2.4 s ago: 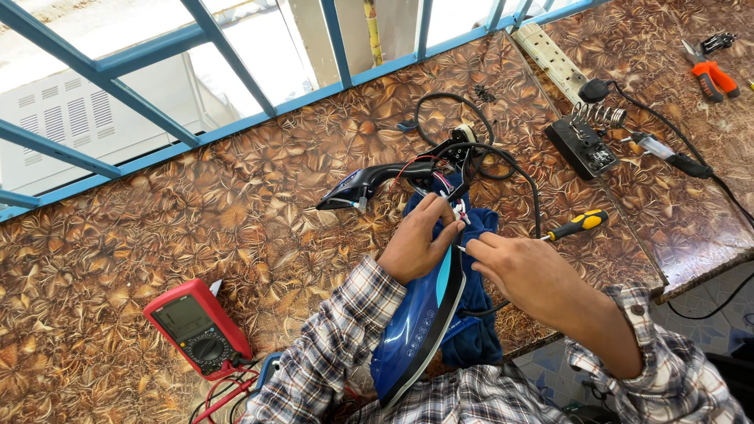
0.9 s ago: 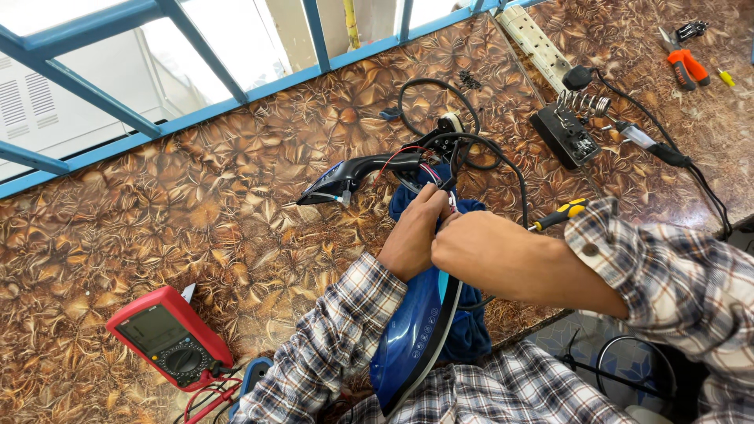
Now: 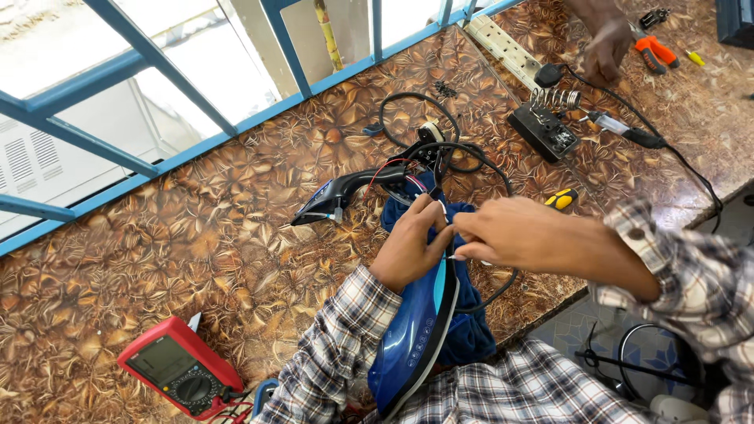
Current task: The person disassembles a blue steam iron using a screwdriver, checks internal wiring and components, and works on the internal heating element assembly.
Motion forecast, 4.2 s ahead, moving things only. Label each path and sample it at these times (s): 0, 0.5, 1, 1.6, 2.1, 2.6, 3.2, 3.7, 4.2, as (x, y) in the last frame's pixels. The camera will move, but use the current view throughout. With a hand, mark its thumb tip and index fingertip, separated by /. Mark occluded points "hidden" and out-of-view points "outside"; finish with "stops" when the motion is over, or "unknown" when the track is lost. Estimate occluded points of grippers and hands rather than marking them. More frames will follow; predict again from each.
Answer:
blue steam iron body: (417, 320) (407, 304) (438, 289) (398, 297) (376, 313) stops
clear-handled tester screwdriver: (454, 257) (469, 229) (490, 238) (472, 257) (457, 272) (450, 270) (453, 265) (456, 261) (458, 261)
left hand: (453, 230)/(436, 233) (460, 232)/(445, 233) (455, 259)/(437, 237) (452, 293)/(405, 249) (445, 294)/(406, 259) (450, 299)/(402, 251) (447, 304)/(401, 255) stops
right hand: (457, 250)/(466, 240) (459, 264)/(452, 226) (482, 265)/(465, 241) (453, 280)/(452, 252) (480, 291)/(458, 268) (486, 275)/(474, 269) (466, 267)/(469, 271) (470, 251)/(469, 255) (462, 254)/(455, 263)

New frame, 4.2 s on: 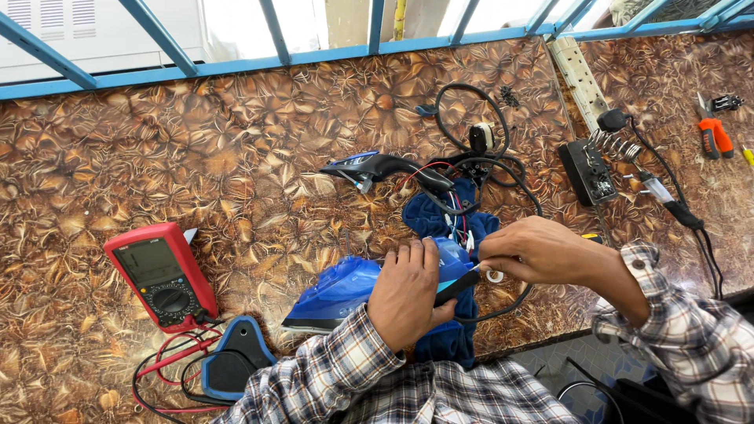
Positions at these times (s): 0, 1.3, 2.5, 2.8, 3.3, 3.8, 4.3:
left hand: (455, 307)/(429, 241) (458, 307)/(434, 243) (459, 305)/(435, 244) (463, 303)/(433, 241) (462, 300)/(431, 236) (462, 299)/(429, 238) (432, 276)/(436, 233)
right hand: (488, 260)/(475, 266) (483, 260)/(487, 267) (485, 271)/(487, 272) (481, 272)/(497, 275) (487, 275)/(490, 279) (483, 276)/(478, 272) (476, 277)/(477, 270)

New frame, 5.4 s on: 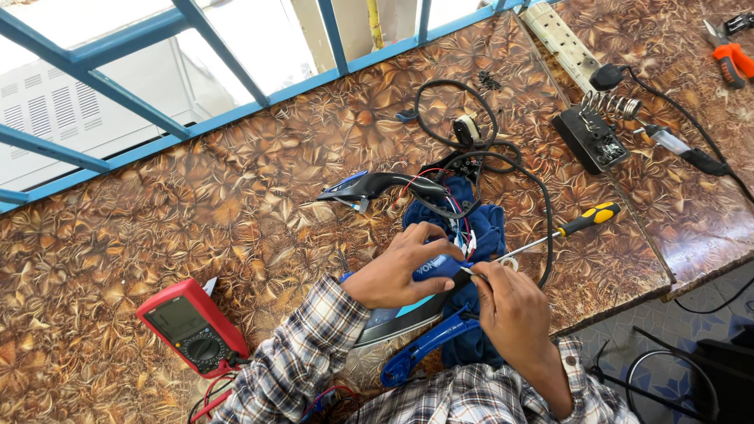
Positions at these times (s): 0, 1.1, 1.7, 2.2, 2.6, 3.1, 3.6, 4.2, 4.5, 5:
blue steam iron body: (398, 300) (414, 295) (435, 294) (428, 298) (428, 298) (426, 300) (419, 292) (411, 297) stops
left hand: (453, 286)/(465, 261) (482, 253)/(471, 259) (485, 256)/(475, 258) (476, 255)/(472, 259) (478, 257)/(474, 263) (483, 259)/(470, 264) stops
right hand: (473, 281)/(475, 270) (473, 277)/(473, 272) (480, 274)/(476, 270) (476, 275)/(475, 272) (477, 277)/(476, 273) (475, 277)/(475, 274) (471, 279)/(472, 271) (475, 285)/(469, 272) (495, 285)/(473, 265) (491, 291)/(479, 292)

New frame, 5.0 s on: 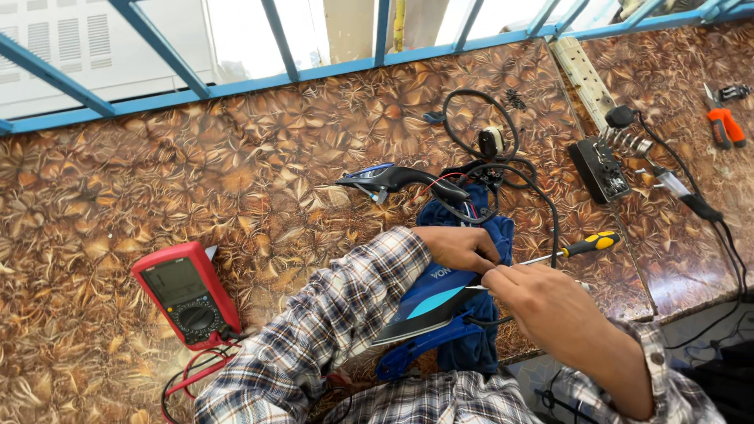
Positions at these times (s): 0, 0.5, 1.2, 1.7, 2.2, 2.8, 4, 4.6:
blue steam iron body: (426, 297) (430, 301) (433, 300) (433, 300) (435, 302) (434, 308) stops
clear-handled tester screwdriver: (481, 287) (543, 268) (569, 292) (478, 289) (484, 270) (553, 263) (545, 268) (555, 265)
left hand: (501, 271)/(481, 277) (489, 270)/(486, 277) (499, 272)/(479, 277) (501, 275)/(493, 284) (495, 266)/(496, 274) (497, 271)/(482, 279) (496, 271)/(490, 282) (493, 269)/(491, 280)
right hand: (510, 299)/(498, 299) (498, 306)/(480, 298) (498, 300)/(489, 302) (511, 298)/(481, 289) (527, 281)/(481, 268) (498, 302)/(486, 305) (487, 308)/(477, 309) (495, 303)/(483, 302)

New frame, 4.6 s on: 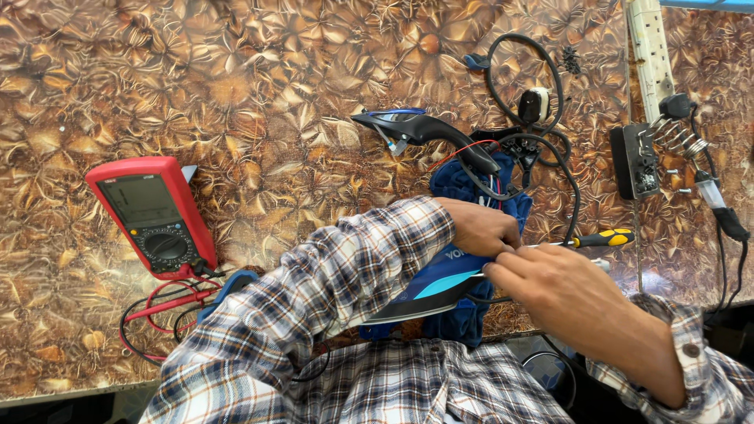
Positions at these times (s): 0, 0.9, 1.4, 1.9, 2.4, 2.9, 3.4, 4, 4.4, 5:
blue steam iron body: (436, 283) (461, 303) (536, 294) (636, 276) (648, 277) (693, 266) (642, 291) (670, 291) (599, 294) (587, 302)
clear-handled tester screwdriver: (596, 266) (634, 315) (580, 301) (609, 338) (633, 327) (620, 316) (594, 334) (646, 341) (622, 309) (634, 298)
left hand: (515, 253)/(506, 262) (562, 270)/(520, 277) (632, 270)/(581, 268) (702, 301)/(622, 299) (716, 327)/(625, 306) outside/(663, 300) (736, 403)/(631, 334) (722, 367)/(677, 335) (615, 401)/(620, 303) (617, 367)/(595, 281)
right hand: (514, 292)/(502, 289) (542, 312)/(540, 306) (602, 336)/(593, 302) (644, 364)/(633, 347) (676, 378)/(656, 331) (572, 343)/(590, 280) (574, 349)/(570, 315) (642, 350)/(619, 324) (615, 317)/(601, 302) (623, 314)/(613, 269)

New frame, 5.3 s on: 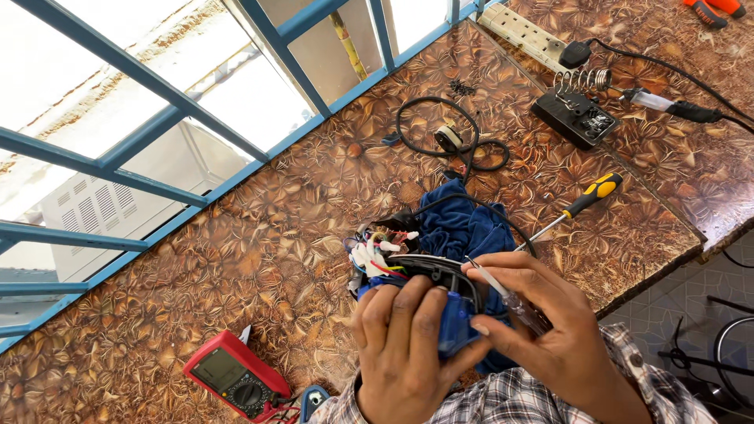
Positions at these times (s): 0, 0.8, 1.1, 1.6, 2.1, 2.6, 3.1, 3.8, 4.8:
blue steam iron body: (438, 306) (450, 283) (459, 297) (469, 291) (467, 284) (461, 284) (465, 289) (472, 306) (486, 312)
clear-handled tester screwdriver: (509, 297) (513, 276) (518, 287) (541, 270) (568, 332) (570, 343) (539, 345) (554, 332) (635, 347)
left hand: (492, 333)/(441, 295) (514, 331)/(463, 274) (504, 320)/(461, 289) (525, 301)/(478, 275) (525, 294)/(468, 266) (524, 294)/(465, 270) (517, 301)/(469, 275) (537, 325)/(482, 302) (553, 337)/(499, 311)
right hand: (475, 319)/(469, 274) (497, 288)/(487, 251) (497, 299)/(492, 258) (515, 287)/(535, 257) (558, 355)/(558, 314) (557, 346)/(577, 335) (526, 355)/(538, 331) (576, 350)/(566, 340) (596, 334)/(597, 337)

